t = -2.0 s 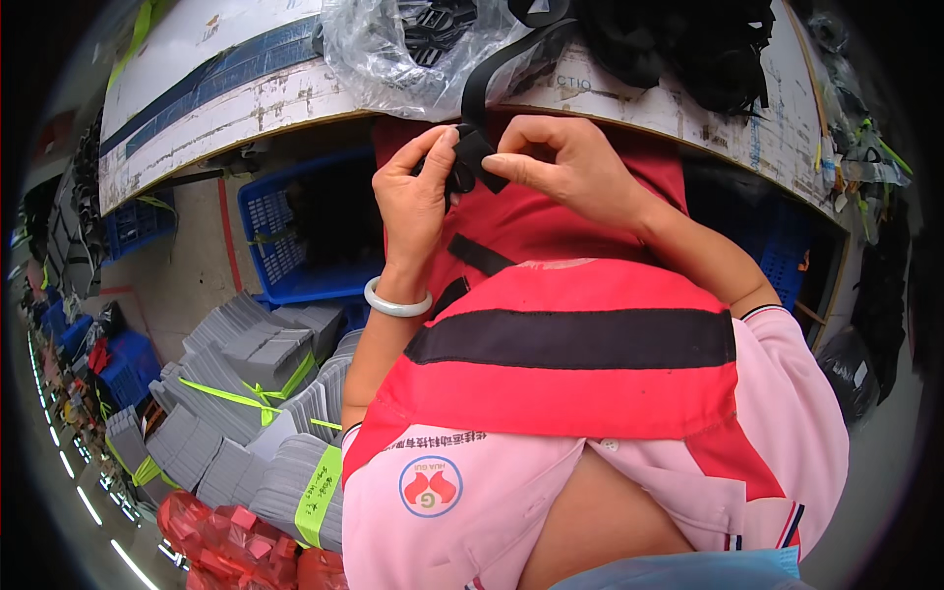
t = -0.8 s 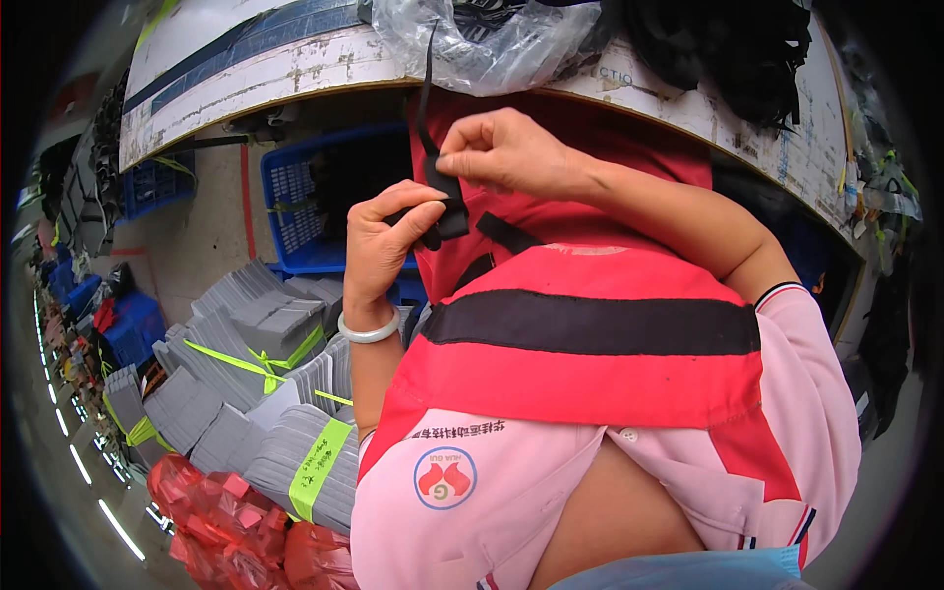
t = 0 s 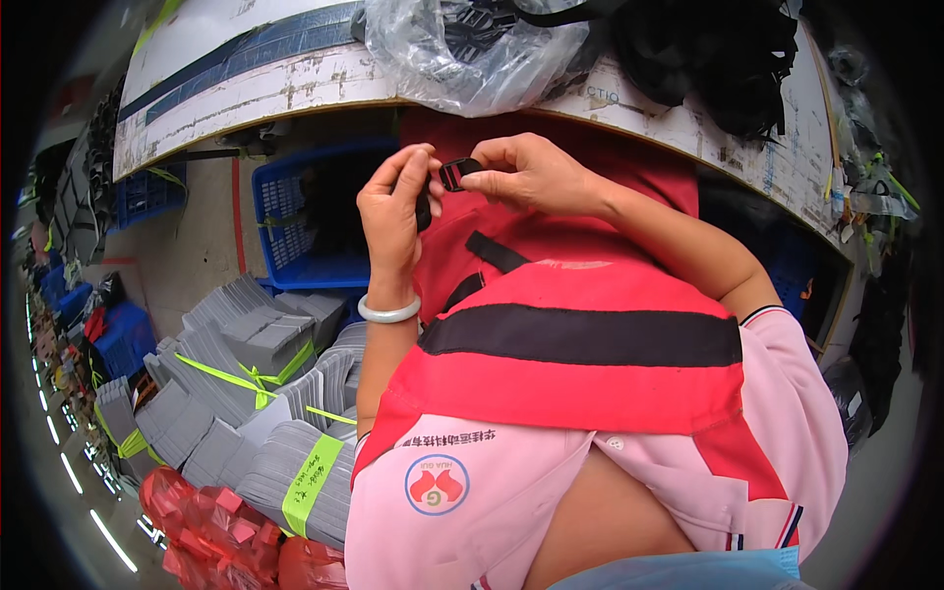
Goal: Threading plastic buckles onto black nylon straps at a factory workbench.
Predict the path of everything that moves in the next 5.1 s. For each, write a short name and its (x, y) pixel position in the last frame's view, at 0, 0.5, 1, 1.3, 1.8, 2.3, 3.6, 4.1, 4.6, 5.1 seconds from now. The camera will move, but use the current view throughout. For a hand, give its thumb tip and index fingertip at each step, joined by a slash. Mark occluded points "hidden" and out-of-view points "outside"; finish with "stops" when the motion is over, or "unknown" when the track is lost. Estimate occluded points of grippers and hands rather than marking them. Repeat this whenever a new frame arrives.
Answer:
black nylon strap: (558, 16) (534, 23) (503, 53) (483, 73) (517, 165) (519, 163) (475, 185) hidden hidden hidden
handful of black plastic buckles: (423, 206) (447, 201) (429, 166) (422, 163) (441, 165) hidden hidden (393, 226) (466, 192) (491, 196)
black plastic buckle: (459, 174) (453, 150) (450, 134) (450, 132) (468, 134) (467, 128) (467, 171) hidden hidden hidden
black plastic buckle: hidden hidden hidden hidden hidden hidden hidden hidden (483, 164) (497, 150)
left hand: (419, 156)/(426, 145) (453, 152)/(455, 149) (458, 140)/(455, 137) (453, 140)/(449, 133) (465, 148)/(460, 127) (473, 154)/(467, 141) (461, 186)/(460, 169) (432, 226)/(403, 164) (492, 178)/(494, 168) (487, 144)/(516, 143)
right hand: (467, 183)/(484, 192) (503, 28)/(521, 15) (497, 16)/outside (498, 72)/(496, 66) (488, 131)/(492, 146) (487, 115)/(476, 123) (477, 151)/(480, 167) (433, 205)/(434, 206) (496, 151)/(496, 154) (661, 76)/(664, 64)

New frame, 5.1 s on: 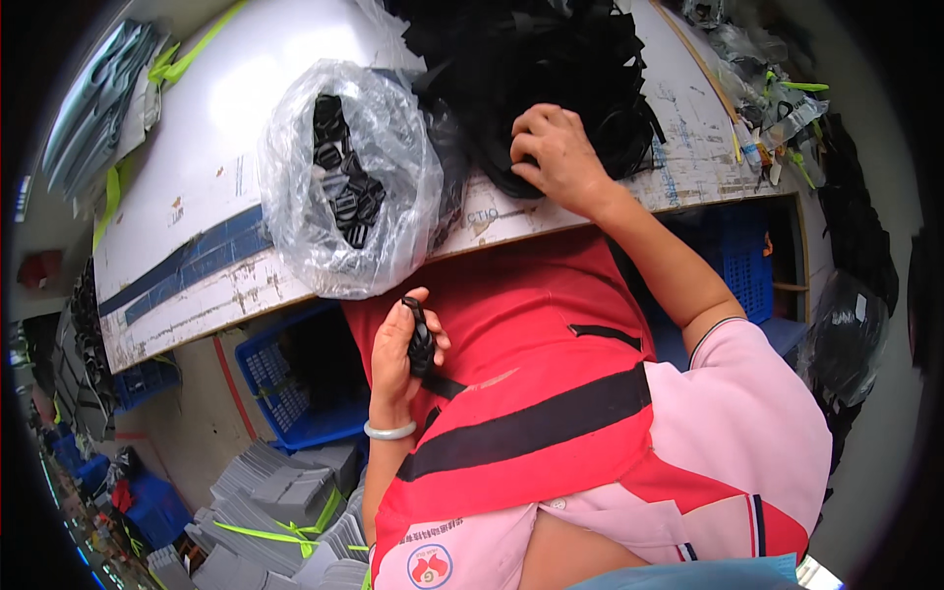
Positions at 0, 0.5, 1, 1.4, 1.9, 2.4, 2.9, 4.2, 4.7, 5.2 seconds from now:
black nylon strap: hidden (461, 219) (470, 300) (461, 283) (436, 308) (438, 296) (423, 291) (425, 313) (396, 297) (422, 321)
handful of black plastic buckles: (420, 347) (454, 361) (443, 352) (434, 345) (424, 337) hidden hidden (392, 339) (403, 346) (408, 342)
black plastic buckle: (411, 307) (492, 354) (472, 337) (476, 318) (403, 276) (409, 277) (412, 283) (409, 295) (388, 308) (400, 302)
left hand: (400, 307)/(425, 292) (486, 362)/(491, 348) (468, 346)/(472, 334) (473, 328)/(472, 318) (402, 291)/(417, 280) (416, 297)/(409, 279) (421, 306)/(413, 284) (410, 310)/(401, 300) (391, 316)/(386, 306) (397, 314)/(394, 304)
right hand: (522, 166)/(520, 154) (499, 321)/(500, 308) (456, 241)/(435, 239) (454, 277)/(449, 290) (429, 291)/(427, 299) (426, 272)/(426, 283) (428, 277)/(421, 279) (425, 294)/(416, 281) (439, 311)/(420, 284) (431, 330)/(447, 337)

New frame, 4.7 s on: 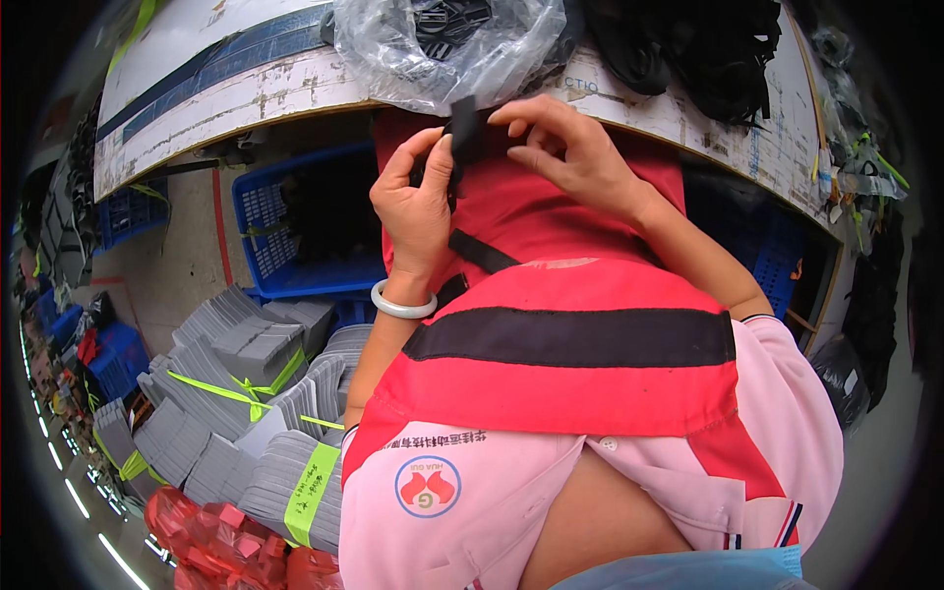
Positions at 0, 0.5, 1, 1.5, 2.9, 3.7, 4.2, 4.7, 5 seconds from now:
black nylon strap: (465, 127) (486, 163) (491, 171) (415, 238) hidden hidden hidden hidden hidden
black nylon strap: hidden hidden hidden hidden hidden (545, 159) (559, 170) (545, 179) (505, 127)
handful of black plastic buckles: (451, 184) (458, 183) (441, 182) (358, 284) (464, 187) (471, 181) (459, 171) (448, 163) (465, 183)
black plastic buckle: (450, 136) (465, 135) (482, 140) (374, 242) hidden hidden hidden hidden hidden
black plastic buckle: hidden hidden hidden hidden (467, 138) (484, 112) (489, 114) (490, 119) (483, 120)
left hand: (451, 145)/(446, 134) (457, 146)/(456, 136) (473, 156)/(469, 144) (360, 241)/(368, 231) (458, 142)/(478, 150) (483, 130)/(493, 128) (488, 133)/(487, 116) (481, 145)/(482, 132) (472, 125)/(482, 124)
right hand: (512, 157)/(500, 120) (498, 173)/(510, 190) (498, 150)/(505, 175) (488, 106)/(489, 122) (625, 22)/(623, 16) (517, 122)/(515, 119) (516, 107)/(511, 125) (510, 109)/(494, 120) (528, 133)/(516, 121)

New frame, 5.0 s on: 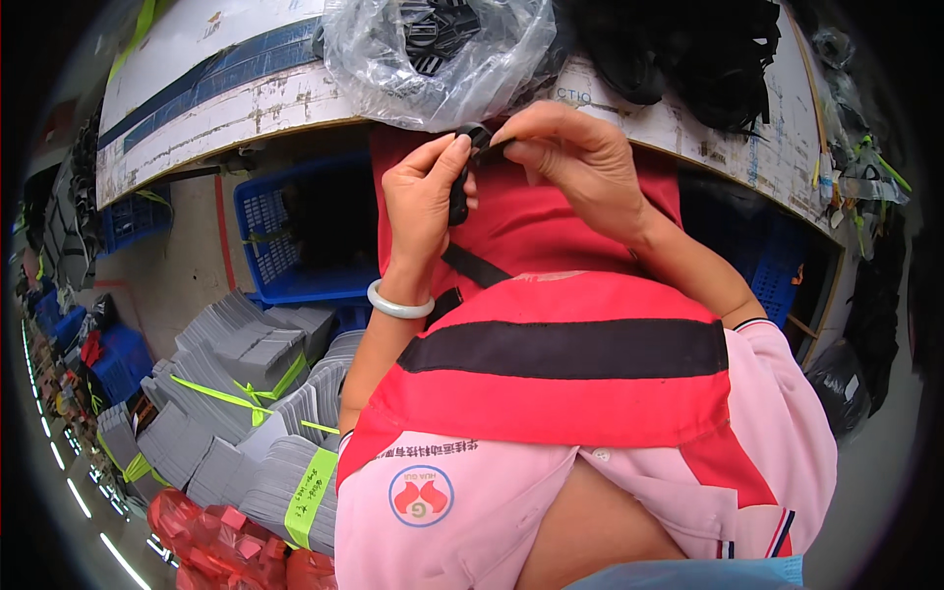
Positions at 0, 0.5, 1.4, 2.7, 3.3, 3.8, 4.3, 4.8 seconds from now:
black nylon strap: (494, 146) (493, 168) (479, 186) hidden hidden hidden hidden hidden
black nylon strap: hidden hidden hidden hidden hidden (575, 191) (556, 196) (543, 190)
handful of black plastic buckles: (457, 201) (438, 180) (445, 217) (442, 239) (470, 208) (485, 200) (477, 203) (470, 206)
black plastic buckle: (474, 137) (478, 143) (465, 159) hidden hidden hidden hidden hidden
black plastic buckle: hidden hidden hidden (464, 181) (482, 166) (506, 131) (495, 133) (488, 136)
left hand: (463, 144)/(473, 141) (473, 154)/(473, 143) (457, 169)/(457, 156) (458, 203)/(461, 169) (469, 164)/(487, 162) (504, 149)/(511, 154) (497, 157)/(495, 143) (483, 150)/(499, 148)
right hand: (514, 154)/(502, 142) (497, 160)/(503, 141) (486, 179)/(507, 198) (481, 171)/(482, 187) (666, 54)/(679, 55) (545, 150)/(541, 168) (513, 129)/(514, 153) (504, 142)/(499, 135)

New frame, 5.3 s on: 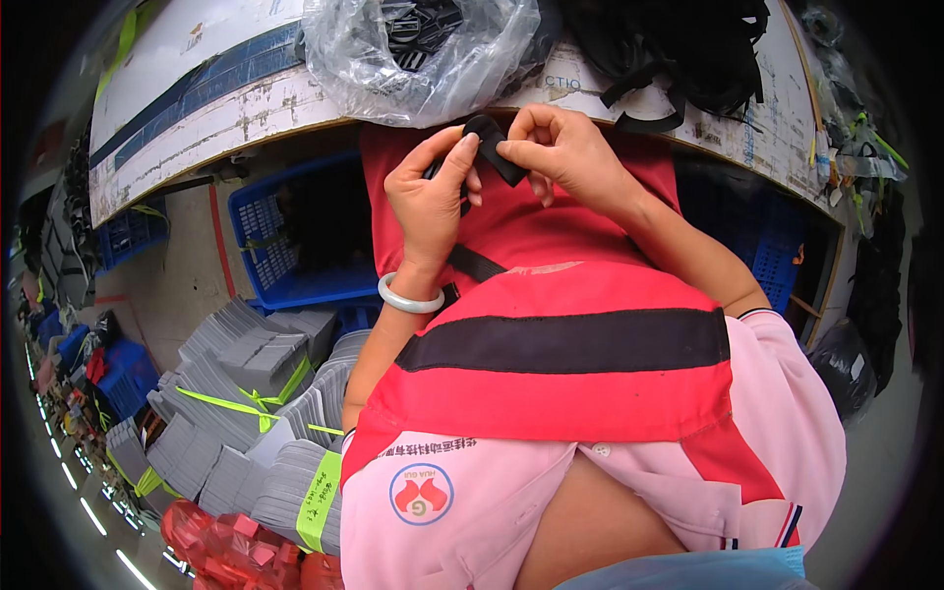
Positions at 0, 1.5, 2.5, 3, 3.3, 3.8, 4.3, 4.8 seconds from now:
black nylon strap: (500, 155) (562, 187) (529, 193) (547, 187) (488, 173) (481, 177) (461, 198) hidden
handful of black plastic buckles: (460, 195) (441, 212) (451, 232) (445, 212) (445, 211) (391, 222) (350, 233) (318, 242)
black plastic buckle: (479, 128) (447, 166) (465, 185) (459, 157) (455, 146) (461, 150) (456, 177) hidden
left hand: (473, 141)/(474, 130) (440, 157)/(452, 159) (453, 180)/(477, 197) (440, 157)/(465, 164) (444, 158)/(458, 153) (453, 162)/(455, 149) (449, 187)/(455, 182) (316, 233)/(305, 210)
right hand: (503, 147)/(518, 156) (496, 129)/(489, 133) (471, 177)/(482, 189) (478, 155)/(466, 151) (488, 143)/(476, 139) (483, 165)/(477, 143) (464, 158)/(466, 169) (464, 163)/(468, 170)

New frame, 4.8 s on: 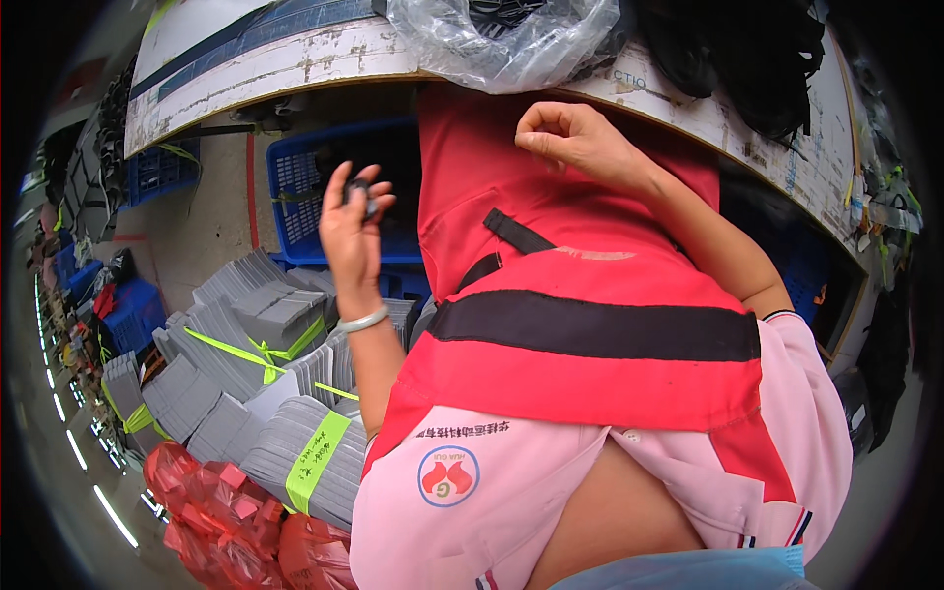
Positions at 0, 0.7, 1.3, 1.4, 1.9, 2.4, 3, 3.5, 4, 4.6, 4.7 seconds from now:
black nylon strap: hidden hidden (544, 64) (596, 82) (569, 134) (570, 146) (535, 110) (548, 131) (490, 179) hidden hidden
black nylon strap: hidden hidden hidden hidden hidden hidden hidden hidden hidden outside (746, 59)
handful of black plastic buckles: (358, 198) (502, 175) (527, 151) (519, 147) (484, 130) (493, 143) (502, 158) (491, 145) (468, 145) (446, 146) (462, 132)
black plastic buckle: hidden (512, 139) (540, 107) (552, 101) (515, 98) (532, 103) (522, 110) (539, 108) (434, 184) hidden hidden
left hand: (358, 188)/(349, 165) (516, 145)/(523, 145) (539, 117)/(555, 102) (555, 119)/(567, 113) (522, 116)/(525, 110) (535, 121)/(532, 103) (513, 109)/(529, 113) (524, 121)/(526, 108) (417, 180)/(431, 172) (439, 153)/(442, 116) (467, 144)/(472, 102)
right hand: (523, 138)/(524, 146) (668, 30)/(666, 15) (572, 136)/(573, 133) (576, 158)/(559, 148) (567, 111)/(555, 118) (556, 98)/(550, 119) (556, 111)/(544, 104) (550, 118)/(546, 98) (586, 62)/(583, 72) (714, 4)/outside (761, 39)/(757, 14)

